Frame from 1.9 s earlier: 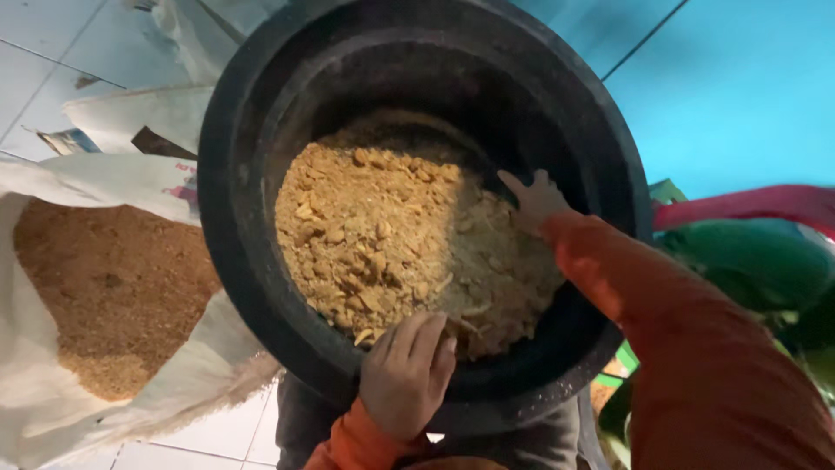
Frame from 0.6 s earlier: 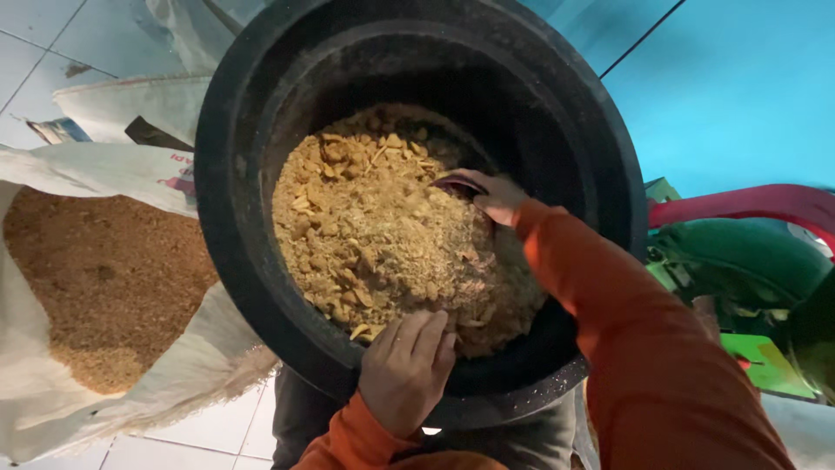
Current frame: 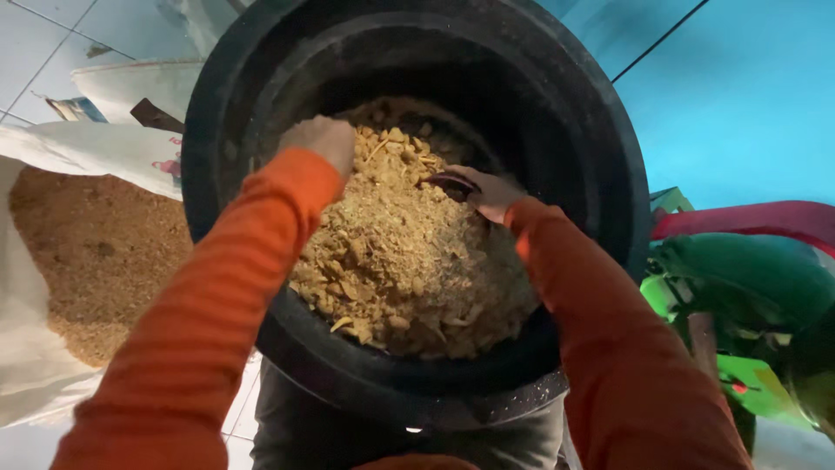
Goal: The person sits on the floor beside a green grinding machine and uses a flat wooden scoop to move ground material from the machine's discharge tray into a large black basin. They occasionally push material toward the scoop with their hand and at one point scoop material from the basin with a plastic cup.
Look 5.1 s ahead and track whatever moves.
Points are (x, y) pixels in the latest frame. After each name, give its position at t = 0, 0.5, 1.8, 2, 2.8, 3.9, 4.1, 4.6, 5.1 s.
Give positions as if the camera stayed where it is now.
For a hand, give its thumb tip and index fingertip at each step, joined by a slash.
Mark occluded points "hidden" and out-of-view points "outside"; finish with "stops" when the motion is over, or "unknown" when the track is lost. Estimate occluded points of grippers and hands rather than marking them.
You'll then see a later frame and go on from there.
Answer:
small dark bowl with maroon inside: (451, 185) (455, 191) (528, 224) (546, 254) outside outside outside outside outside
left hand: (335, 161)/(336, 157) (382, 154)/(390, 151) (514, 171)/(486, 113) (535, 171)/(519, 138) (756, 419)/(742, 378) (629, 353)/(656, 340) (623, 360)/(665, 342) (623, 375)/(676, 354) (686, 387)/(749, 364)
right hand: (468, 202)/(446, 168) (467, 208)/(446, 177) (585, 190)/(540, 183) (616, 208)/(553, 196) (820, 460)/(760, 409) outside outside outside outside

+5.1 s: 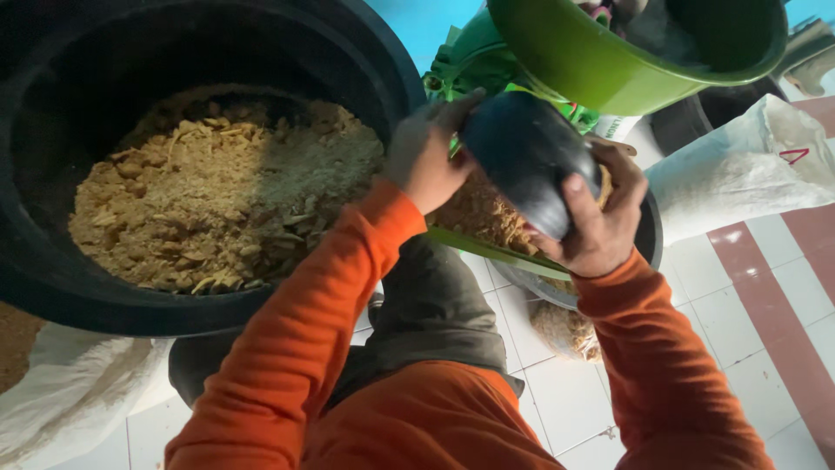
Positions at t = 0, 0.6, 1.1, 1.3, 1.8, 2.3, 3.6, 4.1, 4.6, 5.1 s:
small dark bowl with maroon inside: (528, 159) (155, 130) (201, 106) (222, 96) stops
flat wooden stick: (618, 146) (618, 146) (659, 88) (750, 95) (634, 141) (631, 159) (652, 197) (619, 186) (632, 176) (593, 176)
left hand: (469, 143)/(476, 89) (132, 144)/(72, 115) (500, 213)/(495, 179) (475, 230)/(462, 207) (487, 210)/(471, 178) (484, 202)/(469, 190) (457, 197)/(443, 191) (466, 192)/(451, 191) (468, 198)/(457, 194) (468, 199)/(452, 201)
right hand: (516, 225)/(568, 169) (670, 194)/(648, 201) (657, 163)/(653, 161) (714, 210)/(715, 209) (604, 228)/(644, 234) (584, 235)/(613, 242) (581, 229)/(615, 231) (552, 234)/(584, 228) (565, 234)/(598, 238) (541, 242)/(570, 241)

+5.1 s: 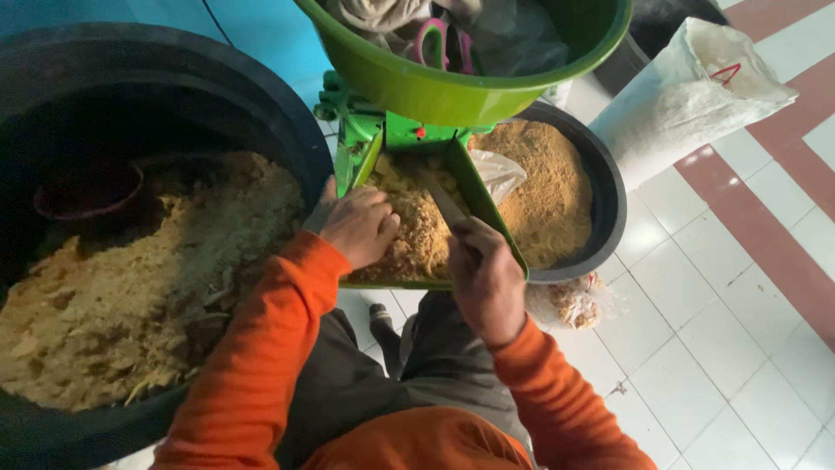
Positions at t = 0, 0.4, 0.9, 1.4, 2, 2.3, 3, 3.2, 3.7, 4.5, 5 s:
flat wooden stick: (446, 206) (447, 204) (521, 241) (486, 223) (503, 226) (473, 204) (504, 230) (472, 210) (523, 226) (483, 222) (450, 213)
left hand: (394, 217)/(381, 222) (396, 220)/(383, 224) (397, 223)/(403, 204) (399, 240)/(416, 212) (409, 258)/(423, 246) (414, 262)/(426, 266) (374, 170)/(383, 169) (371, 222)/(369, 217) (431, 256)/(447, 232) (381, 241)/(380, 222) (382, 240)/(381, 221)
right hand: (458, 255)/(481, 250) (459, 243)/(485, 243) (558, 259)/(591, 265) (500, 249)/(524, 249) (545, 269)/(571, 269) (500, 250)/(523, 248) (540, 261)/(567, 260) (499, 247)/(520, 243) (565, 263)/(591, 263) (493, 254)/(510, 250) (472, 258)/(488, 250)

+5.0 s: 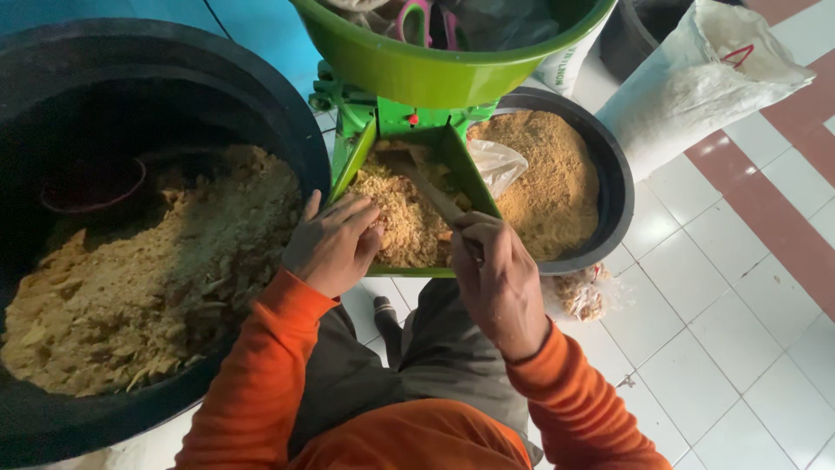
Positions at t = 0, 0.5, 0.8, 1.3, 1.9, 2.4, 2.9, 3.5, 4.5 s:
flat wooden stick: (440, 201) (435, 201) (433, 199) (462, 195) (495, 218) (475, 210) (450, 206) (493, 230) (451, 204)
right hand: (463, 246)/(478, 238) (455, 246)/(467, 240) (450, 242)/(464, 232) (491, 223)/(505, 221) (528, 253)/(545, 252) (500, 247)/(514, 246) (477, 243)/(488, 236) (544, 266)/(558, 264) (470, 249)/(474, 240)

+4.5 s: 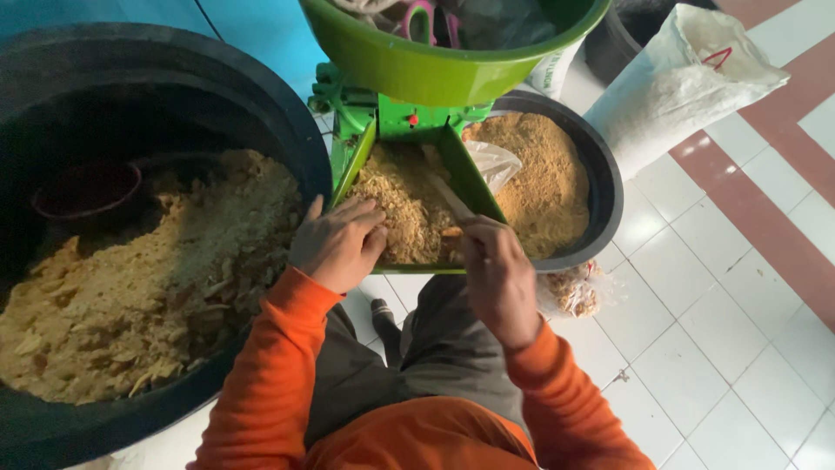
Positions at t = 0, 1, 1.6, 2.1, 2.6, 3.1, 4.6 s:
flat wooden stick: (453, 201) (575, 254) (472, 199) (460, 193) (461, 192) (457, 197) (439, 213)
left hand: (381, 230)/(379, 217) (455, 253)/(449, 245) (369, 155)/(375, 146) (384, 130)/(381, 135) (366, 169)/(367, 175) (336, 236)/(337, 233) (338, 209)/(343, 212)
right hand: (472, 245)/(476, 236) (677, 291)/(696, 290) (484, 237)/(492, 230) (471, 231)/(473, 217) (475, 232)/(477, 223) (472, 237)/(475, 227) (451, 255)/(453, 241)

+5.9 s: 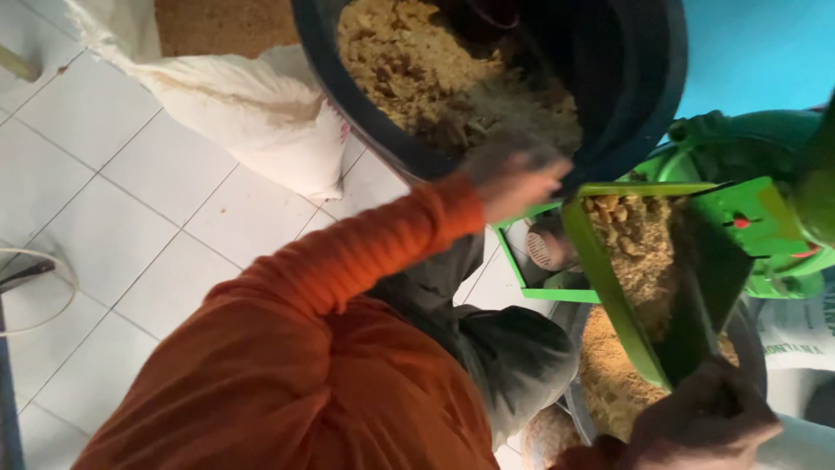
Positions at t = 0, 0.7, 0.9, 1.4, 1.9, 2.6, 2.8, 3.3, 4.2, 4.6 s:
flat wooden stick: (698, 307) (562, 179) (562, 162) (496, 121) (501, 109) (607, 187) (763, 354) (696, 300) (699, 303) (744, 367)
left hand: (548, 187)/(555, 174) (440, 130)/(440, 124) (441, 126)/(445, 121) (445, 113)/(450, 103) (435, 117)/(437, 109) (410, 122)/(404, 125) (471, 138)/(482, 130) (577, 213)/(578, 208) (600, 210)/(602, 207) (655, 220)/(655, 208)
right hand: (727, 386)/(733, 395) (617, 196)/(643, 197) (590, 152)/(604, 146) (540, 92)/(570, 80) (515, 89)/(540, 82) (688, 242)/(701, 249) outside (699, 367)/(710, 382) (678, 345)/(698, 355) (761, 435)/(778, 452)

